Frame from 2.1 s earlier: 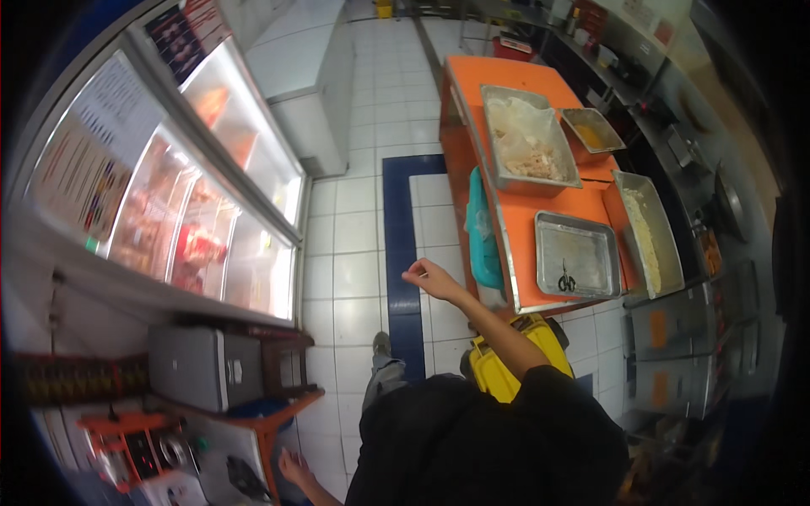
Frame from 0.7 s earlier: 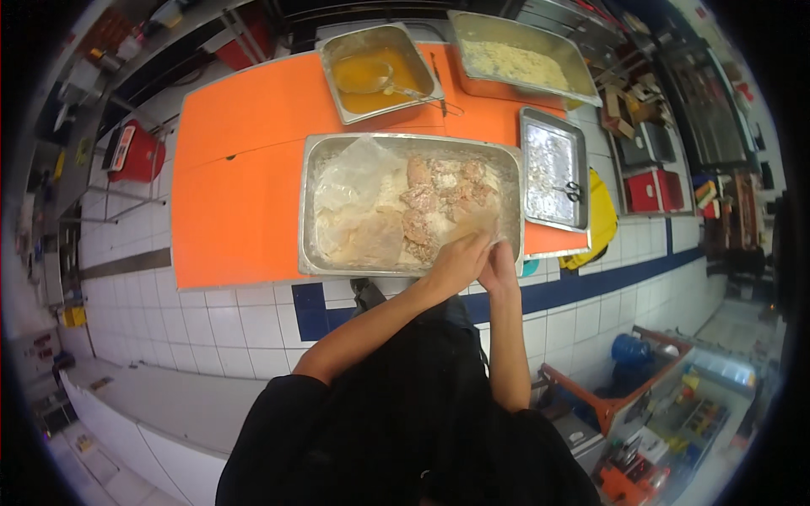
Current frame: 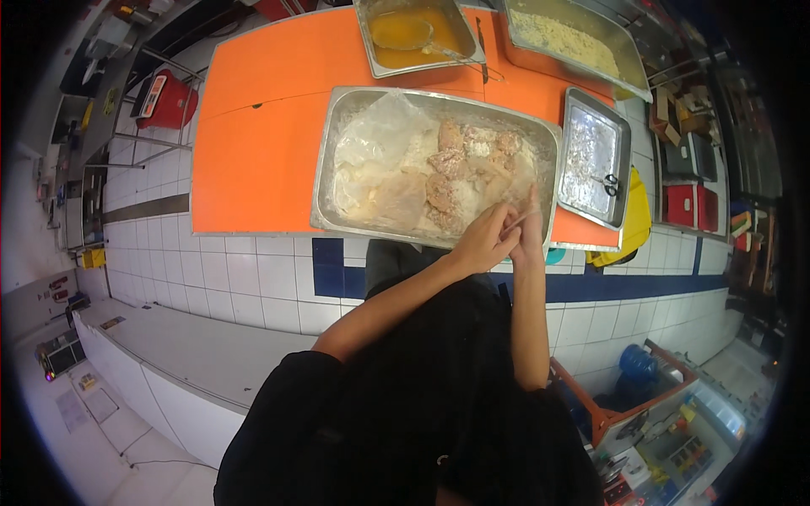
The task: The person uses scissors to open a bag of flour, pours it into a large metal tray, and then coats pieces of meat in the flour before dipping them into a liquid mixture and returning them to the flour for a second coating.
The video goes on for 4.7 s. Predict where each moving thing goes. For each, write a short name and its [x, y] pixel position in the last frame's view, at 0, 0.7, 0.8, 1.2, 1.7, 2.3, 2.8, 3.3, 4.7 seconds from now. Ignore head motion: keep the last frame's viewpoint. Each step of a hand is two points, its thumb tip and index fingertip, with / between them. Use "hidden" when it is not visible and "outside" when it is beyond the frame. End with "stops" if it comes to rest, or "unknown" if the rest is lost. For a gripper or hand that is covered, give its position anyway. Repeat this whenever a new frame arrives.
teal plastic bin lid: [554, 256] [554, 256] [554, 256] [554, 256] [554, 256] [554, 256] [554, 256] [559, 260] [522, 242]
left hand: [519, 230]/[509, 218] [527, 252]/[524, 246] [503, 244]/[500, 238] [397, 208]/[404, 206] [406, 164]/[422, 168] [400, 150]/[412, 145] [467, 274]/[461, 279] [494, 250]/[496, 231] [404, 205]/[412, 208]
right hand: [526, 187]/[502, 189] [546, 157]/[521, 153] [537, 154]/[515, 153] [405, 209]/[410, 172] [416, 212]/[419, 171] [472, 215]/[469, 199] [533, 285]/[528, 280] [531, 254]/[527, 255] [532, 247]/[531, 237]

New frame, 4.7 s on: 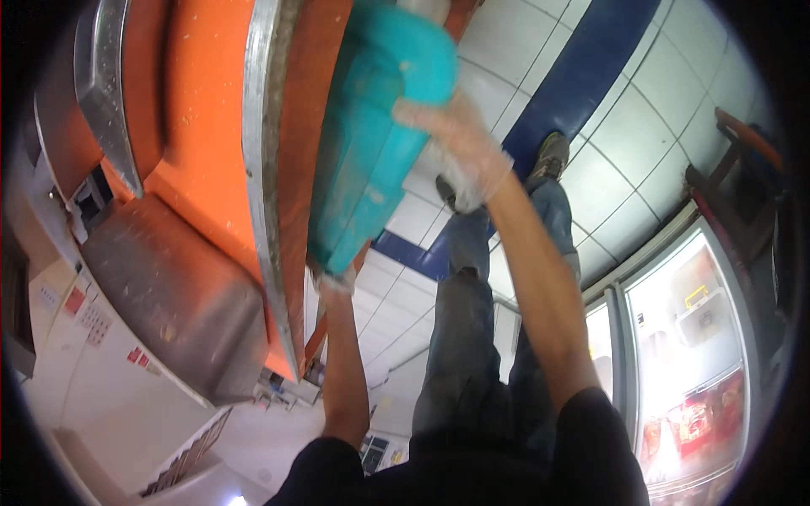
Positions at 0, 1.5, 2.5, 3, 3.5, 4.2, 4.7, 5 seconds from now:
clear plastic flour bag: hidden hidden [680, 275] [619, 318] [321, 410] [254, 375] [257, 381] [257, 385]
teal plastic bin lid: [373, 133] hidden [380, 86] [410, 138] stops
left hand: [306, 252]/[322, 230] [322, 285]/[330, 275] [317, 229]/[326, 219] [350, 276]/[347, 271] [324, 453]/[288, 433] [248, 388]/[245, 383] [261, 385]/[249, 380] [257, 393]/[257, 390]
right hand: [393, 111]/[390, 81] [418, 81]/[418, 70] [699, 297]/[693, 316] [629, 376]/[633, 371] [300, 432]/[305, 424] [140, 433]/[121, 387] unknown

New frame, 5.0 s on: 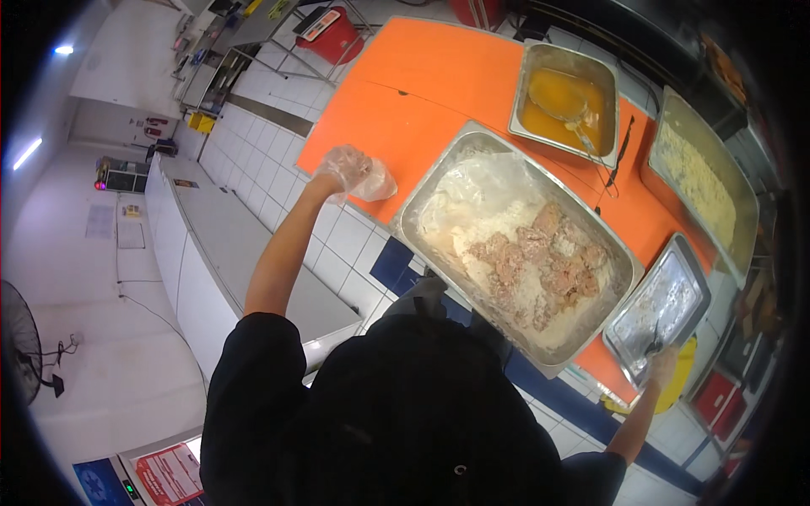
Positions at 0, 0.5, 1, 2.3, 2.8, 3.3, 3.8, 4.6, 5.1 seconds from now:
black-handled scissors: [654, 345] [590, 309] [382, 194] [353, 195] [397, 166] stops
clear plastic flour bag: [370, 180] [379, 179] [366, 181] [352, 184] [350, 182] [360, 182] [336, 184] [530, 279] [555, 323]
left hand: [358, 176]/[354, 169] [380, 183]/[376, 184] [369, 178]/[369, 171] [344, 172]/[349, 166] [333, 185]/[340, 179] [349, 179]/[352, 174] [334, 169]/[334, 160] [556, 231]/[560, 234] [560, 295]/[565, 307]
right hand: [663, 350]/[669, 348] [580, 315]/[592, 307] [387, 204]/[409, 191] [358, 205]/[371, 206] [390, 163]/[407, 169] [366, 203]/[371, 187] [352, 208]/[365, 170] [557, 295]/[544, 282] [568, 332]/[559, 324]

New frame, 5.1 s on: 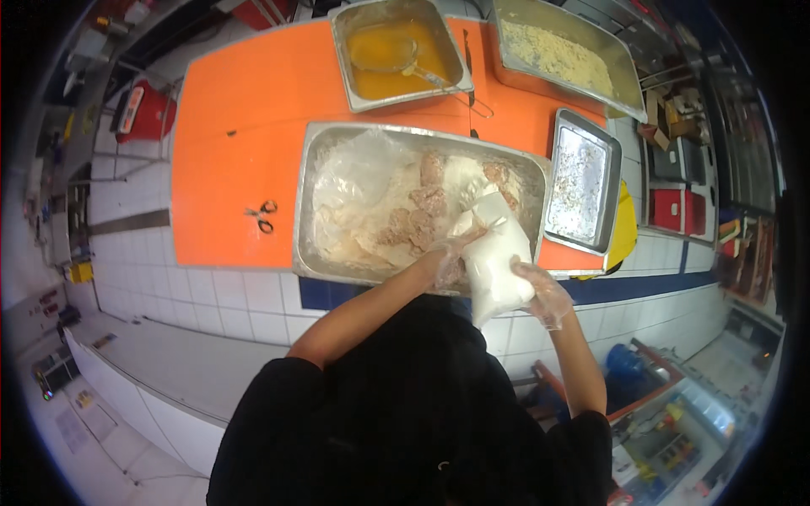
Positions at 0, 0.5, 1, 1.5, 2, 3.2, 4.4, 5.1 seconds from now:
clear plastic flour bag: [495, 259] [504, 261] [506, 265] [505, 267] [500, 275] [405, 193] [343, 175] [343, 175]
floured meat piece: hidden hidden hidden hidden hidden hidden [390, 215] [391, 143]
floured meat piece: hidden hidden hidden hidden hidden hidden [429, 164] [458, 165]
left hand: [483, 233]/[493, 238] [501, 260]/[507, 262] [516, 256]/[524, 258] [511, 238]/[506, 240] [517, 254]/[519, 260] [416, 207]/[397, 195] [403, 229]/[394, 209] [388, 133]/[392, 126]
right hand: [517, 265]/[502, 261] [511, 274]/[523, 259] [512, 265]/[533, 263] [513, 286]/[500, 284] [494, 284]/[509, 286] [476, 233]/[483, 215] [426, 164]/[433, 162] [475, 160]/[475, 155]

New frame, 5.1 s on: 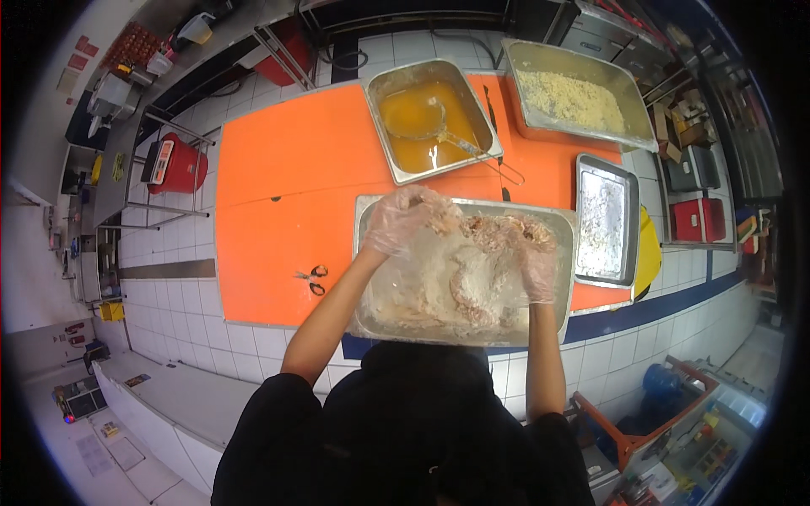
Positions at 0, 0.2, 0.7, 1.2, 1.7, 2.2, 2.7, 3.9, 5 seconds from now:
floured meat piece: [433, 211] [415, 137] [406, 116] [408, 118] [408, 118] [408, 118] hidden hidden hidden
floured meat piece: [496, 231] [478, 161] [452, 130] hidden hidden hidden hidden hidden hidden
floured meat piece: hidden hidden hidden [464, 253] [469, 262] [457, 270] [420, 123] [415, 119] [415, 119]
floured meat piece: hidden hidden hidden [524, 231] [558, 245] [544, 266] [450, 132] [431, 121] [431, 121]
floured meat piece: hidden hidden hidden hidden hidden hidden hidden [467, 314] [449, 288]
floured meat piece: hidden hidden hidden hidden hidden hidden hidden [499, 312] [520, 309]
left hand: [434, 208]/[436, 201] [417, 130]/[422, 125] [421, 119]/[420, 116] [469, 268]/[470, 248] [474, 273]/[466, 245] [451, 254]/[439, 268] [420, 147]/[415, 133] [479, 322]/[472, 276] [443, 281]/[443, 278]
right hand: [511, 226]/[510, 219] [490, 157]/[494, 149] [456, 131]/[464, 132] [515, 226]/[532, 232] [564, 243]/[571, 236] [554, 264]/[559, 254] [457, 123]/[465, 125] [493, 314]/[508, 313] [515, 324]/[524, 307]

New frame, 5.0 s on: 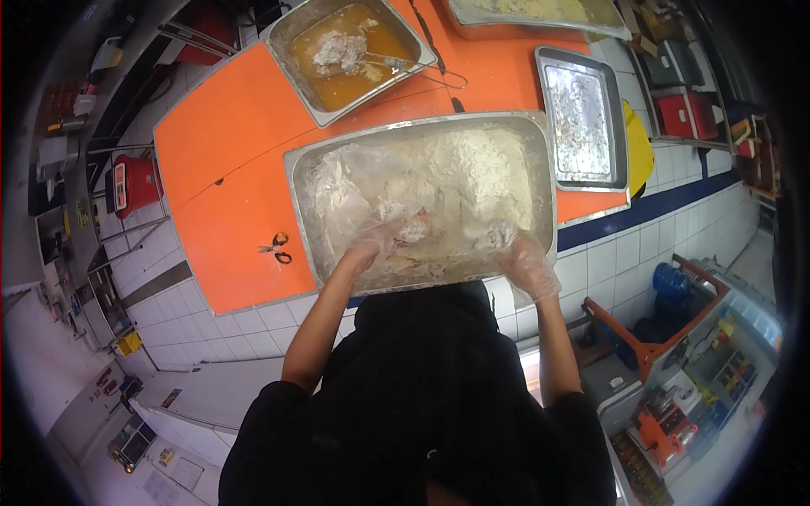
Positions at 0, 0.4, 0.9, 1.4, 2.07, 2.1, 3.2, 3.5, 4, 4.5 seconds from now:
floured meat piece: [409, 226] [426, 206] [418, 216] [408, 223] [405, 206] [406, 207] [317, 63] [335, 85] stops
floured meat piece: [494, 237] [456, 215] [463, 245] [436, 227] [464, 218] [467, 219] [339, 53] stops
floured meat piece: hidden hidden hidden hidden hidden hidden hidden hidden [444, 220] [393, 201]
left hand: [403, 219]/[405, 214] [426, 222]/[433, 218] [426, 234]/[419, 198] [418, 213]/[418, 203] [417, 214]/[418, 211] [409, 212]/[411, 209] [315, 81]/[313, 67] [370, 132]/[374, 105] [458, 220]/[456, 213] [403, 214]/[392, 199]
right hand: [495, 251]/[502, 230] [448, 232]/[450, 216] [453, 262]/[466, 233] [417, 230]/[427, 224] [459, 218]/[470, 210] [460, 217]/[468, 208] [338, 84]/[349, 78] [472, 139]/[476, 126] [477, 230]/[489, 231] [501, 161]/[502, 156]

